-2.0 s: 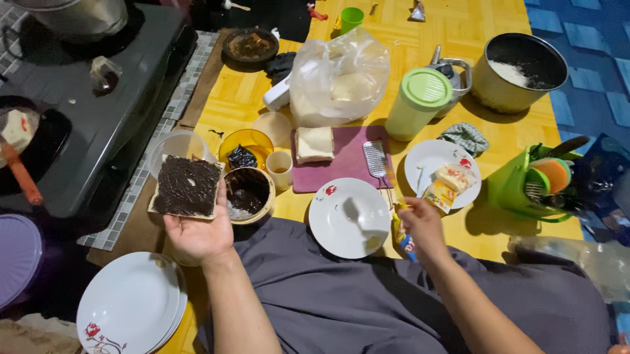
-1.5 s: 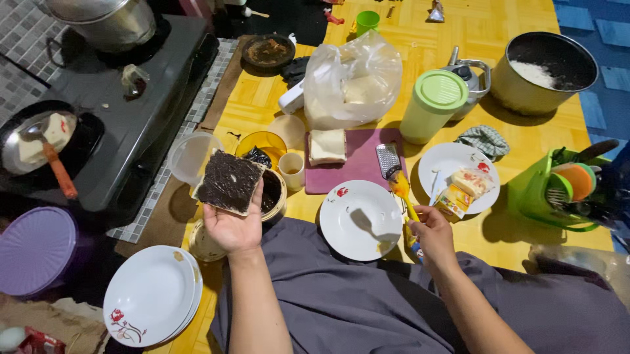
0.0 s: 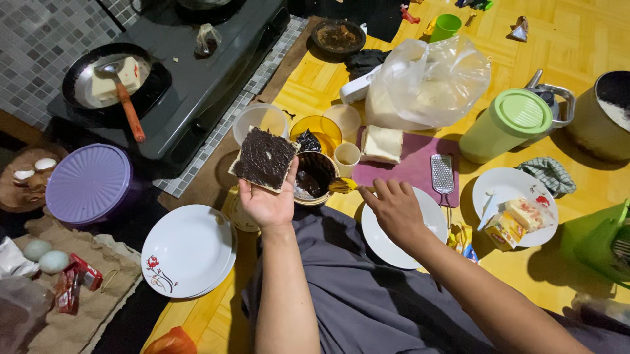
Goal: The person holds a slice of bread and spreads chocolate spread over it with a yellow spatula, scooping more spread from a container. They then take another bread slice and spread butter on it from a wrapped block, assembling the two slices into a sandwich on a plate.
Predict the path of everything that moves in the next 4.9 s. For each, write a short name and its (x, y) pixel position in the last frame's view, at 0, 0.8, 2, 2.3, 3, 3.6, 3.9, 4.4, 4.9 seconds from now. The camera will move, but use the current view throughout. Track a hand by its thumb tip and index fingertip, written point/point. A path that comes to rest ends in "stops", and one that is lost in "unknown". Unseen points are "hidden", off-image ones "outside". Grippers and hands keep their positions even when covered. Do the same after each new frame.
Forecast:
bread slice with chocolate spread: (265, 159) (268, 157) (296, 156) (311, 159) (251, 157) (240, 156) (242, 155) (266, 153) (383, 166)
yellow spatula: (352, 186) (401, 199) (537, 199) (465, 186) (448, 182) (319, 120) (313, 123) (319, 129) (319, 129)
left hand: (239, 177)/(251, 149) (242, 175)/(253, 148) (270, 167)/(282, 140) (284, 168)/(299, 142) (228, 176)/(233, 146) (221, 177)/(224, 149) (222, 175)/(226, 149) (239, 169)/(250, 142) (353, 164)/(378, 149)
right hand: (374, 203)/(362, 185) (419, 228)/(410, 212) (532, 224)/(542, 213) (467, 217)/(474, 204) (449, 212)/(456, 198) (343, 129)/(334, 121) (336, 130)/(331, 124) (436, 170)/(430, 163) (444, 76)/(441, 77)

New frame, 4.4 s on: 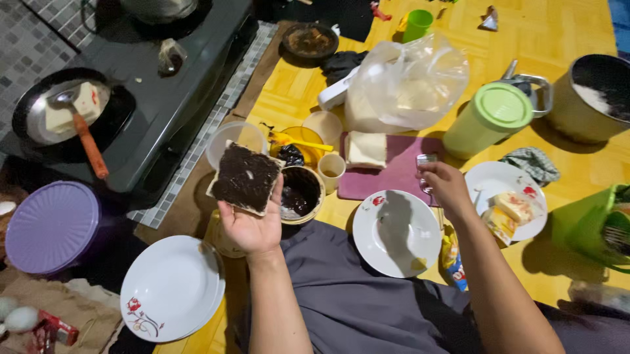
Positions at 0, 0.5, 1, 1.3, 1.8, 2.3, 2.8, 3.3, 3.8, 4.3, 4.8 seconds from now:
bread slice with chocolate spread: (246, 178) (371, 181) (386, 185) (382, 186) (383, 189) (384, 204) (379, 210) (387, 199) (388, 198) (391, 204) (397, 207)
white bread slice: hidden hidden hidden hidden (456, 56) (397, 185) (392, 190) (389, 192) (387, 191) (391, 201) (396, 204)
left hand: (217, 200)/(227, 168) (341, 181)/(365, 161) (360, 183)/(379, 170) (356, 183)/(377, 169) (354, 184)/(379, 168) (364, 190)/(391, 180) (361, 190)/(387, 180) (356, 190)/(384, 175) (377, 206)/(386, 184) (378, 206)/(385, 181) (385, 207)/(389, 192)
right hand: (425, 173)/(419, 166) (425, 76)/(422, 76) (396, 99)/(398, 97) (409, 95)/(412, 87) (468, 51)/(472, 42) (409, 203)/(405, 185) (400, 217)/(395, 199) (396, 228)/(386, 202) (383, 219)/(383, 178) (416, 193)/(419, 162) (409, 191)/(400, 190)

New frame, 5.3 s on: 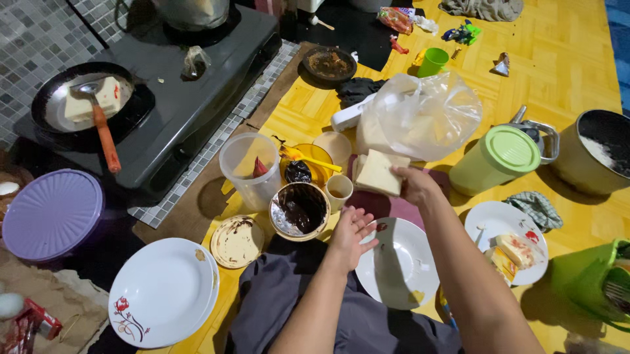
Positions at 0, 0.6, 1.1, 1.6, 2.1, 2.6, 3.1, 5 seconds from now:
left hand: (351, 210)/(364, 212) (351, 207)/(363, 206) (393, 260)/(409, 243) (371, 246)/(402, 251) (363, 238)/(391, 237) (374, 226)/(389, 221) (377, 228)/(395, 224) (376, 234)/(401, 235)
right hand: (393, 167)/(388, 165) (392, 166)/(403, 164) (416, 275)/(422, 256) (403, 281)/(399, 249) (399, 269)/(403, 243) (411, 118)/(408, 120) (401, 105)/(398, 106) (452, 230)/(447, 222)

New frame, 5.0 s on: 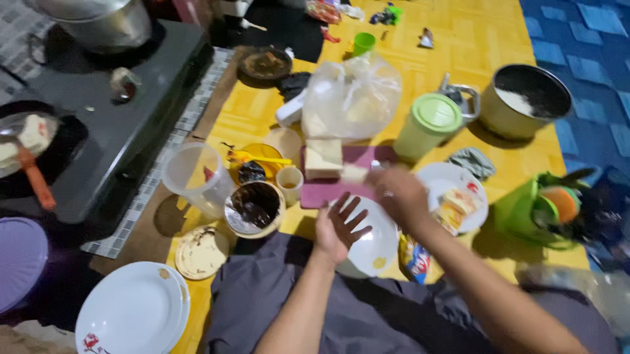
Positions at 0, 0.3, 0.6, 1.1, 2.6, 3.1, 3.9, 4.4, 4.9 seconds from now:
white bread slice: (355, 174) (346, 219) (344, 218) (340, 215) (371, 230) (367, 218) (357, 212) stops
yellow and blue butter packet: (414, 256) (414, 256) (401, 232) (408, 246) (399, 259) (415, 297) (444, 304) (408, 249) (408, 249)
left hand: (325, 202)/(349, 197) (311, 205)/(340, 194) (312, 208)/(343, 198) (309, 206)/(340, 196) (349, 210)/(378, 212) (337, 201)/(371, 200) (323, 200)/(357, 193) stops
right hand: (381, 180)/(374, 174) (369, 260)/(370, 239) (392, 243)/(413, 237) (401, 254)/(411, 246) (381, 246)/(390, 261) (406, 308)/(402, 296) (436, 321)/(424, 297) (397, 276)/(402, 264) (389, 269)/(396, 262)

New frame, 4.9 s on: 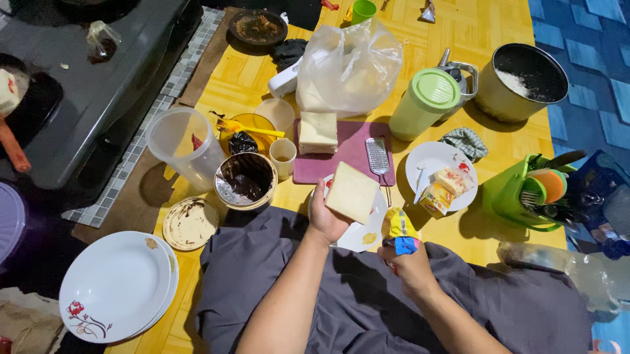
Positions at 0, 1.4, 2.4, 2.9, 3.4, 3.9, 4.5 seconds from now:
yellow and blue butter packet: (401, 234) (410, 252) (389, 207) (382, 222) (402, 237) (407, 194) (392, 202)
right hand: (381, 252)/(388, 246) (401, 239)/(386, 225) (377, 211)/(374, 207) (383, 219)/(377, 198) (426, 221)/(395, 217) (401, 212)/(393, 198) (376, 203)/(378, 199)

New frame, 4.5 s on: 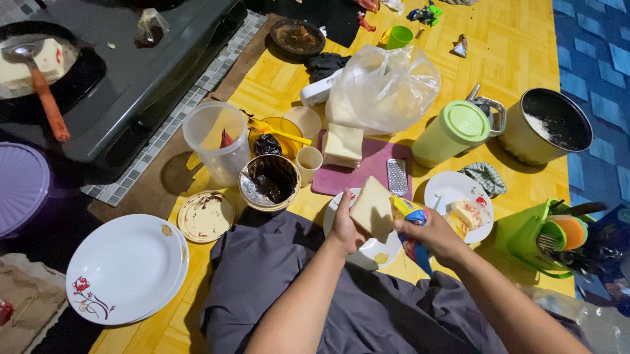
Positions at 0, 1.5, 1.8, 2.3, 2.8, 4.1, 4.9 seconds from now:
yellow and blue butter packet: (412, 228) (407, 228) (413, 223) (406, 205) (393, 205) (454, 216) (464, 216)
left hand: (345, 190)/(380, 194) (342, 188)/(380, 191) (341, 188)/(380, 190) (342, 188)/(381, 190) (341, 187)/(382, 189) (336, 190)/(378, 187) (332, 188)/(376, 185)
right hand: (397, 226)/(398, 223) (390, 221)/(393, 212) (400, 224)/(404, 214) (407, 212)/(405, 201) (403, 211)/(396, 203) (410, 213)/(412, 202) (419, 219)/(416, 202)

